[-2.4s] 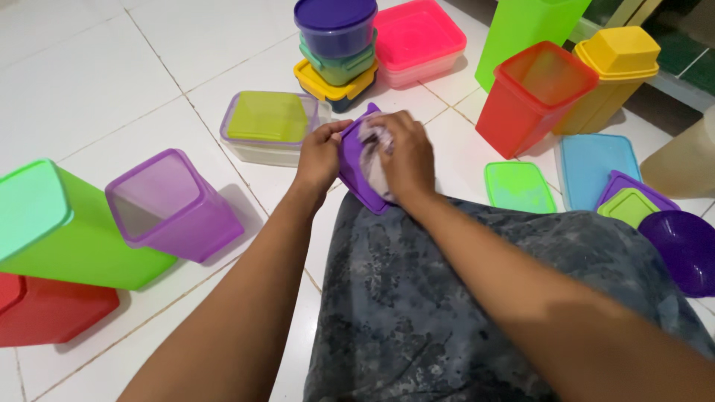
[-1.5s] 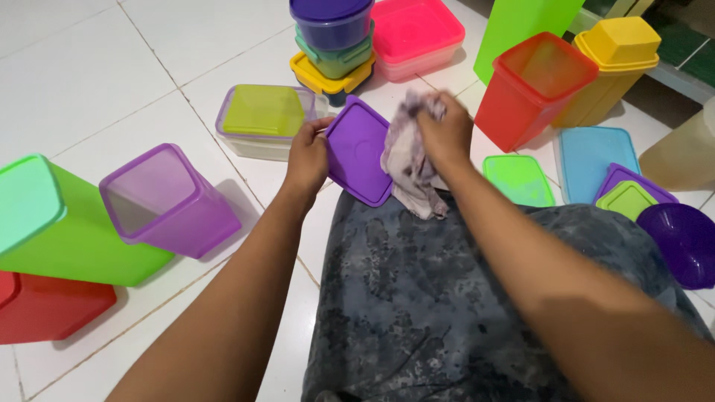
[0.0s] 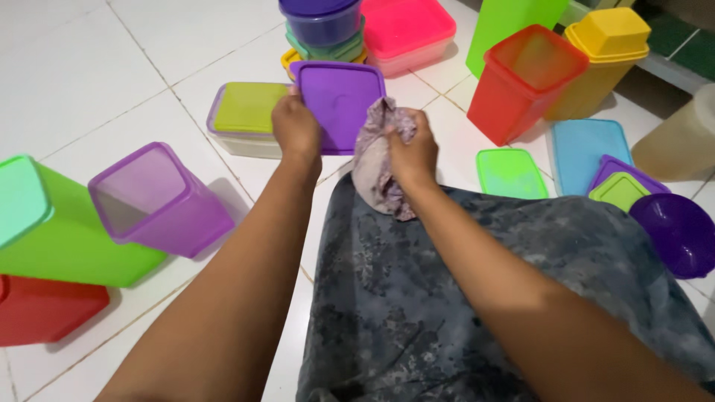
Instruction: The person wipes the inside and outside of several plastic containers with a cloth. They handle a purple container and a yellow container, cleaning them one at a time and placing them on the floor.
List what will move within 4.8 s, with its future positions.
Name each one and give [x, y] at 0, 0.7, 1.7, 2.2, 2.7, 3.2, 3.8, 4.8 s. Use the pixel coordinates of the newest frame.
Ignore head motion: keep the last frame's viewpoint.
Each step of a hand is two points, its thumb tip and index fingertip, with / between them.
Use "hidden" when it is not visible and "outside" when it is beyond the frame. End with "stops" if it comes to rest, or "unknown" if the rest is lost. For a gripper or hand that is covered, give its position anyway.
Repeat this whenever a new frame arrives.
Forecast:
purple square lid: [338, 106] [353, 120] [365, 97] [358, 120] [349, 136] [351, 137] [363, 135] [349, 125]
pale floral cloth: [380, 160] [375, 144] [396, 151] [386, 159] [372, 158] [374, 159] [378, 163] [383, 172]
left hand: [287, 86]/[309, 104] [339, 103]/[348, 106] [351, 73]/[356, 80] [323, 90]/[341, 107] [334, 112]/[344, 117] [333, 120]/[338, 122] [333, 116]/[339, 121] [306, 103]/[313, 111]
right hand: [388, 126]/[404, 111] [373, 113]/[378, 84] [375, 101]/[388, 80] [376, 119]/[376, 98] [371, 128]/[370, 107] [377, 134]/[371, 106] [382, 151]/[379, 122] [387, 152]/[384, 136]

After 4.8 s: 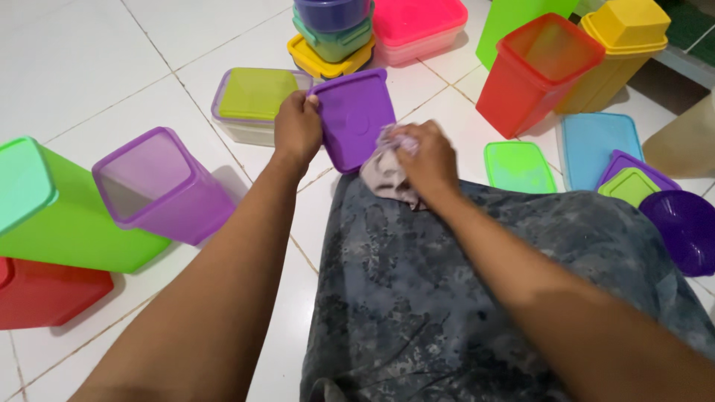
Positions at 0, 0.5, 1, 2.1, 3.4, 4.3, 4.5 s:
purple square lid: [355, 119] [355, 125] [357, 131] [358, 129] [359, 137] [365, 133] [370, 121]
pale floral cloth: [389, 168] [384, 147] [388, 148] [384, 143] [388, 154] [397, 159] [409, 148]
left hand: [312, 97]/[319, 105] [348, 95]/[347, 93] [351, 99]/[351, 97] [358, 104]/[354, 101] [352, 108]/[350, 105] [334, 116]/[340, 119] [347, 110]/[347, 111]
right hand: [394, 148]/[391, 131] [383, 104]/[386, 83] [379, 92]/[386, 74] [386, 94]/[377, 79] [389, 98]/[376, 82] [401, 128]/[414, 124] [408, 106]/[417, 91]

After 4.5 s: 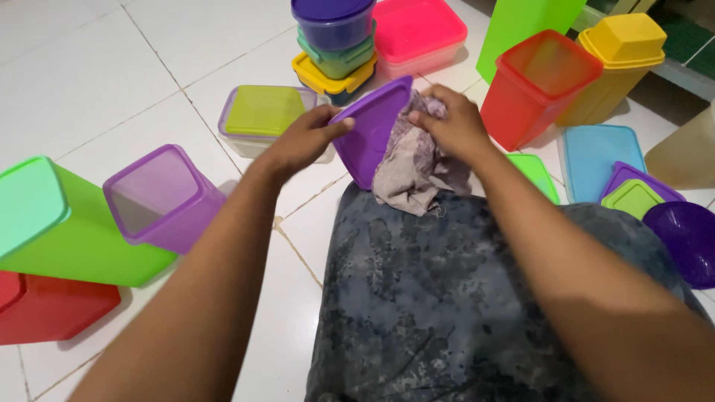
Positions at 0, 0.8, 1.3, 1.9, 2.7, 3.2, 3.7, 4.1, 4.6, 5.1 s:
purple square lid: [372, 131] [361, 123] [354, 126] [329, 116] [325, 104] [306, 123] [264, 129] [266, 120] [247, 102] [272, 116]
pale floral cloth: [411, 156] [390, 154] [387, 158] [396, 168] [356, 148] [339, 166] [340, 180] [343, 180] [309, 196] [332, 150]
left hand: [350, 120]/[349, 121] [349, 105]/[340, 91] [342, 110]/[333, 98] [299, 108]/[300, 104] [307, 71]/[364, 77] [287, 84]/[332, 86] [277, 103]/[222, 133] [242, 133]/[229, 129] [242, 100]/[253, 102] [268, 128]/[260, 122]
right hand: [409, 116]/[419, 101] [389, 108]/[400, 91] [389, 112]/[402, 104] [411, 129]/[418, 132] [346, 101]/[355, 85] [329, 130]/[331, 112] [286, 130]/[302, 123] [298, 119]/[300, 125] [261, 166]/[265, 138] [319, 105]/[322, 78]

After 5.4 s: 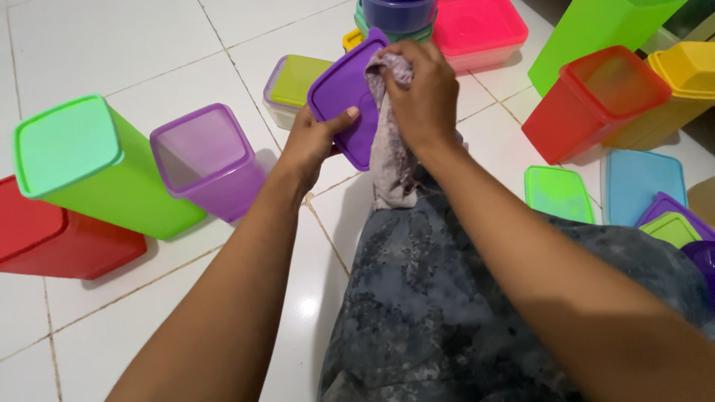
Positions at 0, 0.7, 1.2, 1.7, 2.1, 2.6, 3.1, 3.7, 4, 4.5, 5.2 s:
purple square lid: [350, 100] [362, 118] [371, 123] [369, 125] [373, 117] [380, 126] [371, 122] [388, 128] [400, 127] [393, 114] [381, 115]
pale floral cloth: [390, 140] [394, 151] [402, 148] [392, 162] [393, 157] [404, 158] [393, 165] [413, 161] [435, 153] [413, 156] [402, 156]
left hand: [354, 110]/[348, 100] [373, 125]/[371, 113] [382, 132]/[378, 115] [380, 146]/[384, 134] [383, 139]/[396, 123] [387, 141]/[396, 123] [381, 145]/[393, 127] [391, 147]/[393, 123] [406, 143]/[407, 122] [399, 114]/[400, 83] [387, 123]/[387, 95]
right hand: [383, 72]/[389, 53] [396, 90]/[405, 79] [399, 93]/[409, 81] [392, 106]/[405, 99] [399, 103]/[412, 94] [398, 104]/[411, 95] [397, 108]/[403, 96] [416, 108]/[424, 101] [435, 100]/[430, 93] [411, 95]/[427, 76] [408, 88]/[424, 81]

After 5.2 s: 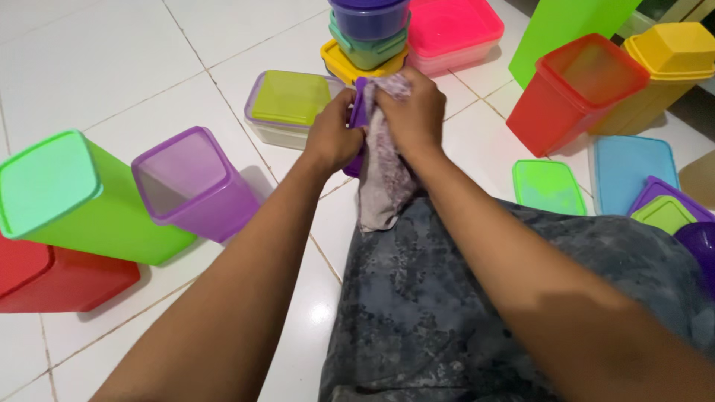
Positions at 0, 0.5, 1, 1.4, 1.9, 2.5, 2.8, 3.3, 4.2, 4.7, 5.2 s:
purple square lid: [359, 121] [365, 132] [364, 132] [380, 146] [363, 134] [366, 137] [362, 133] [348, 139] [371, 132] [365, 140] [360, 143]
pale floral cloth: [383, 160] [393, 163] [391, 163] [421, 161] [407, 165] [404, 176] [401, 166] [385, 164] [380, 186] [382, 193] [388, 198]
left hand: [365, 128]/[362, 100] [365, 138]/[366, 110] [365, 139]/[362, 116] [374, 130]/[370, 112] [363, 112]/[364, 98] [359, 114]/[357, 102] [348, 106]/[357, 109] [340, 110]/[358, 117] stops
right hand: [381, 91]/[396, 82] [386, 99]/[402, 94] [390, 101]/[409, 100] [409, 102]/[417, 93] [399, 100]/[421, 84] [408, 115]/[424, 111] [408, 113]/[415, 97] [364, 118]/[366, 101] [354, 180]/[346, 159] [368, 182]/[360, 165] [379, 170]/[377, 153]

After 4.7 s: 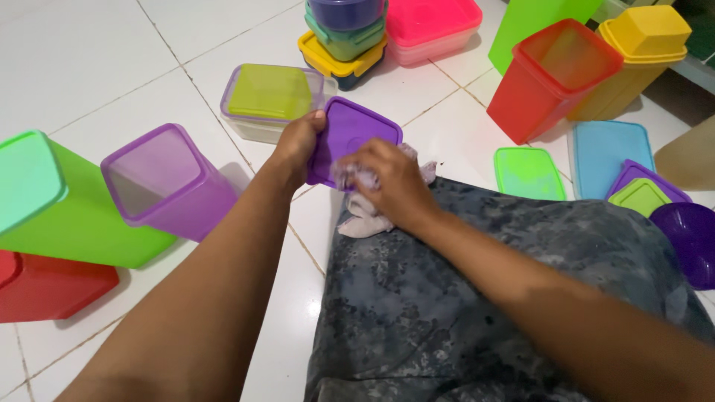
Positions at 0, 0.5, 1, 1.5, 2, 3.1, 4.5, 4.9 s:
purple square lid: [352, 140] [347, 142] [354, 146] [362, 125] [405, 82] [386, 106] [389, 93] [394, 103]
pale floral cloth: [369, 192] [375, 197] [390, 195] [409, 175] [392, 173] [384, 174] [379, 189] [384, 187]
left hand: [322, 115]/[338, 120] [323, 112]/[339, 114] [326, 116]/[339, 118] [315, 102]/[333, 104] [382, 86]/[383, 71] [366, 101]/[376, 89] [335, 86]/[343, 77] [347, 97]/[356, 89]
right hand: [354, 181]/[346, 164] [366, 169]/[362, 152] [387, 168]/[388, 149] [418, 122]/[412, 112] [386, 137]/[392, 104] [381, 125]/[385, 101] [371, 149]/[373, 129] [384, 133]/[383, 118]

